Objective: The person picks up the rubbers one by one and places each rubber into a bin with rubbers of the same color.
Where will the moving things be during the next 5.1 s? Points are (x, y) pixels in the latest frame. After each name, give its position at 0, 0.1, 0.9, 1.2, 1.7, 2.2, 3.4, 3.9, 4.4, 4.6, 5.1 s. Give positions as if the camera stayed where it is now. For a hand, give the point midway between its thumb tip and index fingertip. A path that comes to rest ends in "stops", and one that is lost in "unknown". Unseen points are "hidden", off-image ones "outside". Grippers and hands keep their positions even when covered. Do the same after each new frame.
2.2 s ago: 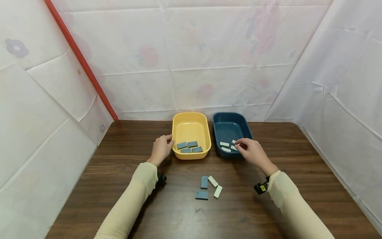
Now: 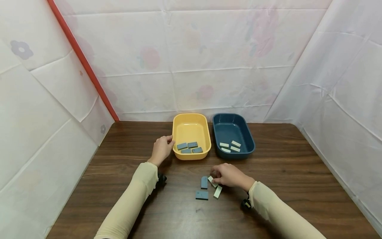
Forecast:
white rectangular rubber: (213, 181) (212, 181) (212, 180) (212, 179) (212, 179) (212, 180) (216, 163) (220, 150) (224, 140) stops
right hand: (207, 179) (206, 179) (205, 182) (205, 182) (205, 182) (205, 182) (212, 165) (215, 151) (220, 141) stops

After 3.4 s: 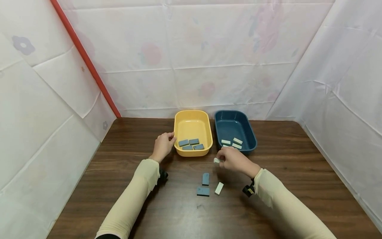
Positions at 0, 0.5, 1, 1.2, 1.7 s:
white rectangular rubber: (217, 161) (222, 147) (226, 137) stops
right hand: (214, 162) (217, 148) (222, 138) stops

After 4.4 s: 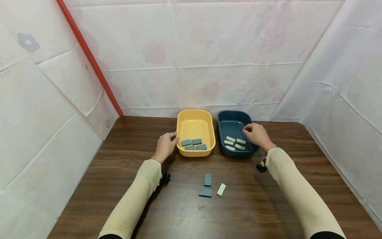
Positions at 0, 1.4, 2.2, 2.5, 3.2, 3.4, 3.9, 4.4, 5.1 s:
left hand: (173, 135) (173, 135) (176, 135) (184, 138) (201, 156) (204, 161) (208, 174) (205, 184) (204, 185)
right hand: (239, 131) (254, 142) stops

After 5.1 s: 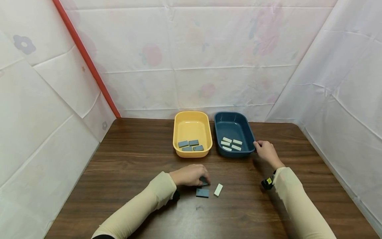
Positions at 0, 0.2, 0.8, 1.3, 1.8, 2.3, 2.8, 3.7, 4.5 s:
blue-grey rectangular rubber: (204, 181) (202, 180) (203, 180) (203, 178) (202, 164) (197, 148) (189, 140) stops
left hand: (201, 185) (200, 185) (199, 183) (200, 181) (200, 165) (194, 149) (186, 141) (183, 137) (181, 138)

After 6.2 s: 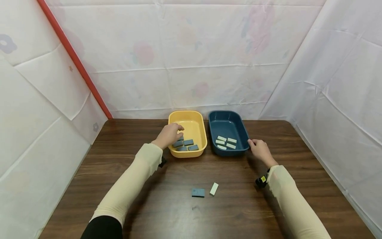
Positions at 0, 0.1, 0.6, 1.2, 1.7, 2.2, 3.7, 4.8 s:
left hand: (178, 132) (178, 132) (173, 132) (169, 134) (164, 136) (164, 138) stops
right hand: (244, 142) (244, 142) (244, 143) (244, 143) (244, 142) (244, 142) (243, 138) (221, 152)

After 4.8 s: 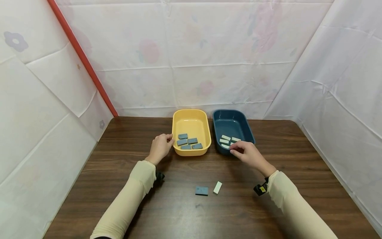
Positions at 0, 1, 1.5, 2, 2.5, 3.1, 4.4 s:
right hand: (225, 152) (212, 169) (209, 186) (211, 192) (212, 193) stops

